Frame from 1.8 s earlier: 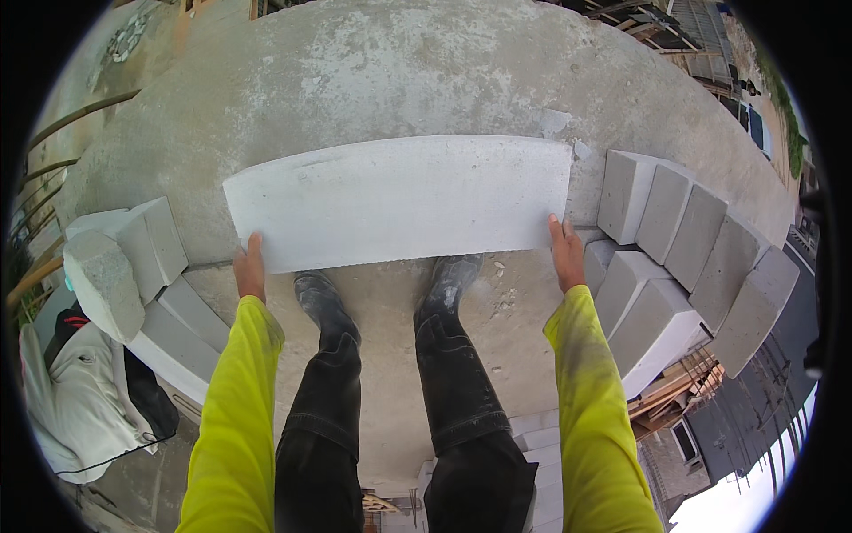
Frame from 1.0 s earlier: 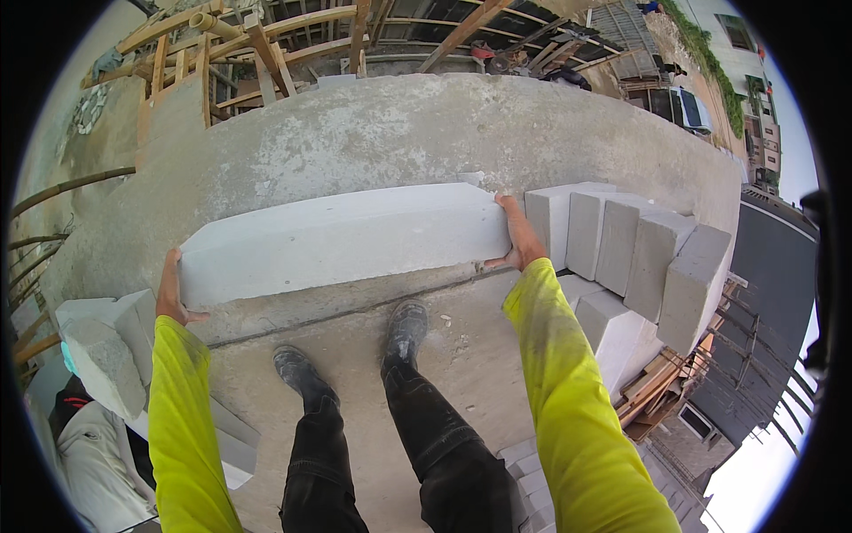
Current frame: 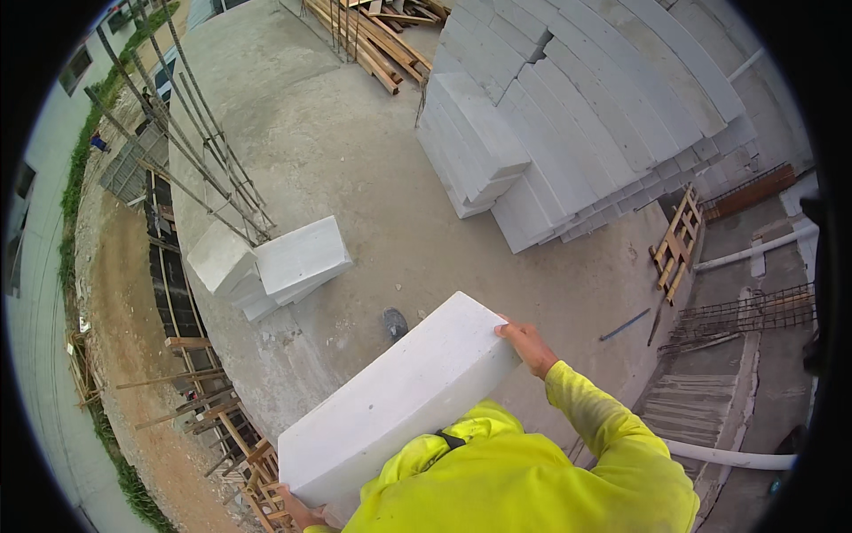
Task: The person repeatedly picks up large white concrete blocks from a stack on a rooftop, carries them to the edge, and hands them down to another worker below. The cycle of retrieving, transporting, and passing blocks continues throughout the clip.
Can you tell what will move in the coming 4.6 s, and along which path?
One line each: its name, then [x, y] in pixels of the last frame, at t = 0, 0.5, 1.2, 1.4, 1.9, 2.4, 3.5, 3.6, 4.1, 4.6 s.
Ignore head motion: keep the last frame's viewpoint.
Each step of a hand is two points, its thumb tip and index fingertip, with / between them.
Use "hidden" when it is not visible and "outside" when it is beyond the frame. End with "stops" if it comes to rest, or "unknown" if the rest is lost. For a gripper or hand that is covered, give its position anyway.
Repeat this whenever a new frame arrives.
long white concrete block: [397, 400] [423, 297] [459, 180] [468, 159] [467, 155] [470, 159] [473, 136] stops
left hand: [277, 483]/[288, 475] [292, 272]/[293, 282] [409, 77]/[393, 92] [434, 58]/[420, 69] [436, 66]/[430, 74] [418, 77]/[430, 86] [401, 172]/[406, 188] [404, 210]/[409, 224] [493, 415]/[495, 409] [487, 359]/[488, 356]
right hand: [497, 328]/[490, 319] [572, 272]/[558, 277] [565, 196]/[556, 201] [556, 177]/[548, 185] [533, 171]/[526, 181] [531, 166]/[520, 176] [510, 191]/[511, 190] [499, 185]/[502, 187] [381, 214]/[381, 218] [316, 303]/[310, 299]

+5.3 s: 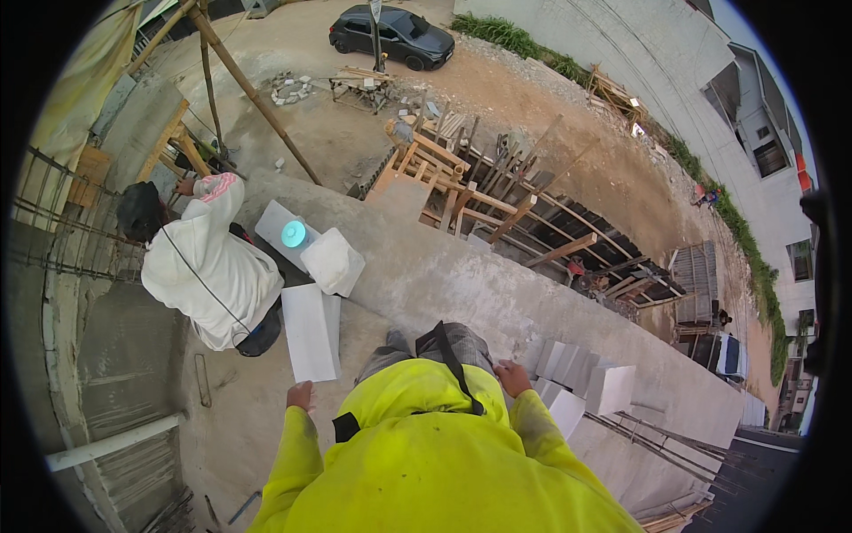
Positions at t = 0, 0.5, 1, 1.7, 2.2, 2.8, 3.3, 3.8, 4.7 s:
left hand: [310, 384]/[312, 385] [326, 301]/[329, 306] [329, 192]/[330, 199] [364, 126]/[362, 129] [428, 120]/[421, 122] [385, 129]/[385, 130] [375, 131]/[372, 133] [386, 122]/[384, 125] [455, 168]/[464, 157]
right hand: [494, 368]/[500, 362] [484, 282]/[490, 281] [499, 217]/[502, 221] [461, 255]/[463, 263] [498, 327]/[503, 334] [417, 244]/[421, 256] [436, 236]/[441, 248] [423, 229]/[426, 241] [433, 237]/[441, 257]

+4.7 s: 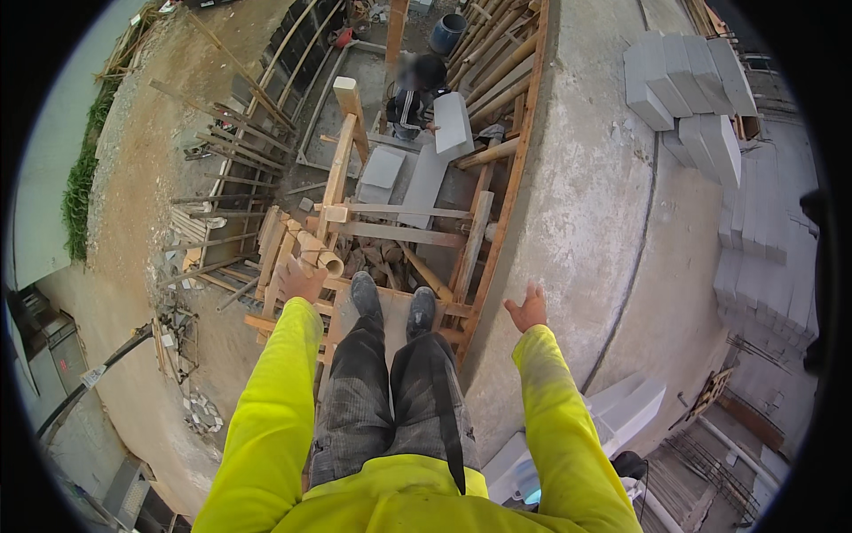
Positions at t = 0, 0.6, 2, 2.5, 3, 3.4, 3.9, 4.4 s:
left hand: [323, 275]/[286, 255] [340, 282]/[296, 265] [313, 286]/[282, 271] [316, 287]/[290, 271] [322, 288]/[280, 266] [318, 286]/[279, 268] [283, 248]/[279, 248] [291, 221]/[291, 228]
right hand: [503, 304]/[531, 282] [498, 315]/[528, 280] [522, 248]/[532, 234] [500, 207]/[513, 183] [523, 208]/[542, 186] stops

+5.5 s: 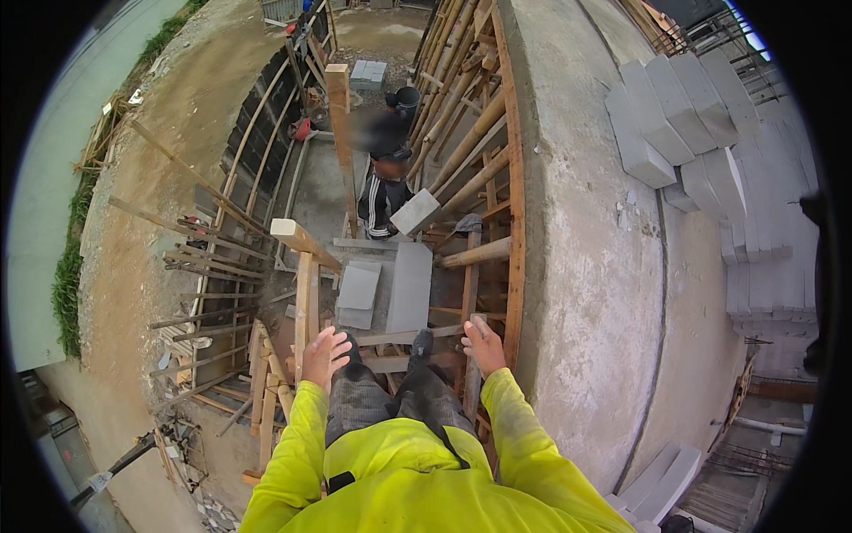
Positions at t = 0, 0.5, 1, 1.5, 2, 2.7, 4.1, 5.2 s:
long white concrete block: [415, 212] [415, 212] [414, 276] [411, 368] [529, 361] [668, 363] [641, 337] [641, 325]
long white concrete block: [410, 286] [410, 286] [410, 286] [410, 286] [410, 286] [410, 286] [410, 286] [425, 297]
left hand: [325, 334]/[329, 328] [351, 312]/[359, 329] [365, 303]/[380, 314] [324, 361]/[344, 347] [397, 445]/[414, 353] [637, 404]/[614, 363] [475, 282]/[466, 267] [394, 289]/[401, 298]
right hand: [467, 325]/[474, 320] [470, 265]/[475, 283] [440, 295]/[435, 300] [400, 333]/[389, 331] [576, 353]/[548, 307] [669, 381]/[651, 373] [633, 447]/[632, 451] [453, 307]/[450, 313]

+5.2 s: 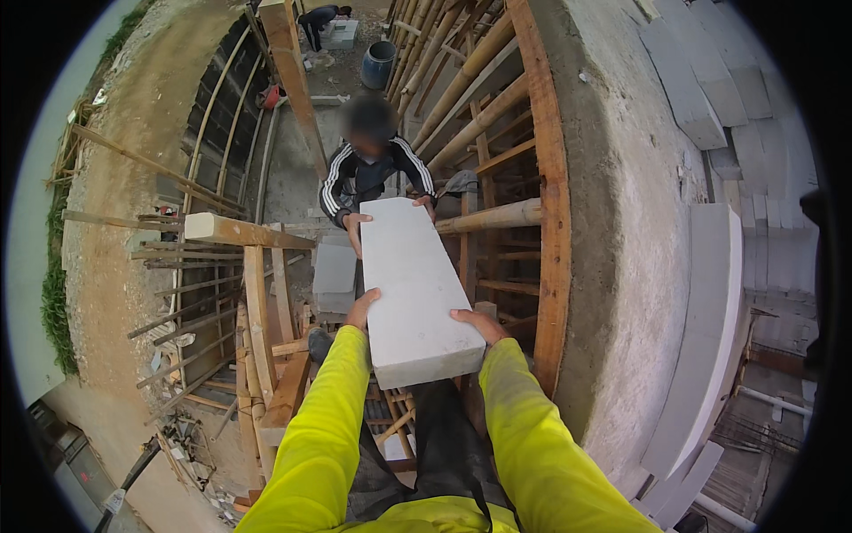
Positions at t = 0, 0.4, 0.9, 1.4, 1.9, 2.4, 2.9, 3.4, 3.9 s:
long white concrete block: [415, 290] [386, 369] [526, 427] [714, 397] [710, 347] [709, 337] [739, 348] stops
long white concrete block: hidden [408, 241] [408, 241] [408, 241] [408, 241] [408, 241] [408, 241] [408, 241] [394, 321]
left hand: [372, 284]/[383, 290] [326, 375]/[340, 366] outside/[389, 457] [727, 427]/[716, 400] [726, 443]/[697, 402] [734, 434]/[706, 422] [419, 391]/[427, 389] [314, 302]/[319, 321] [352, 355]/[366, 360]
right hand: [456, 308]/[450, 310] [449, 405]/[446, 376] outside/[585, 476] [696, 528]/[703, 485] [718, 445]/[708, 435] [710, 480]/[701, 473] [624, 515]/[618, 447] [440, 273]/[442, 291] [437, 340]/[432, 333]

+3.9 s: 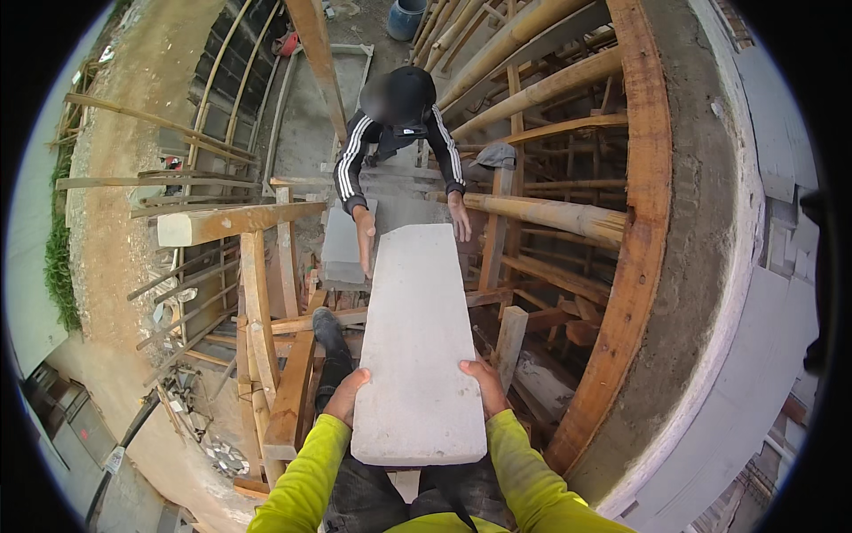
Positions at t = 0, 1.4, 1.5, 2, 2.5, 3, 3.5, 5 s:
long white concrete block: [418, 346] [743, 515] [750, 502] [762, 433] [771, 434] stops
short white concrete block piece: [343, 240] [343, 240] [343, 240] [343, 240] [343, 240] [385, 247] [372, 347] hidden

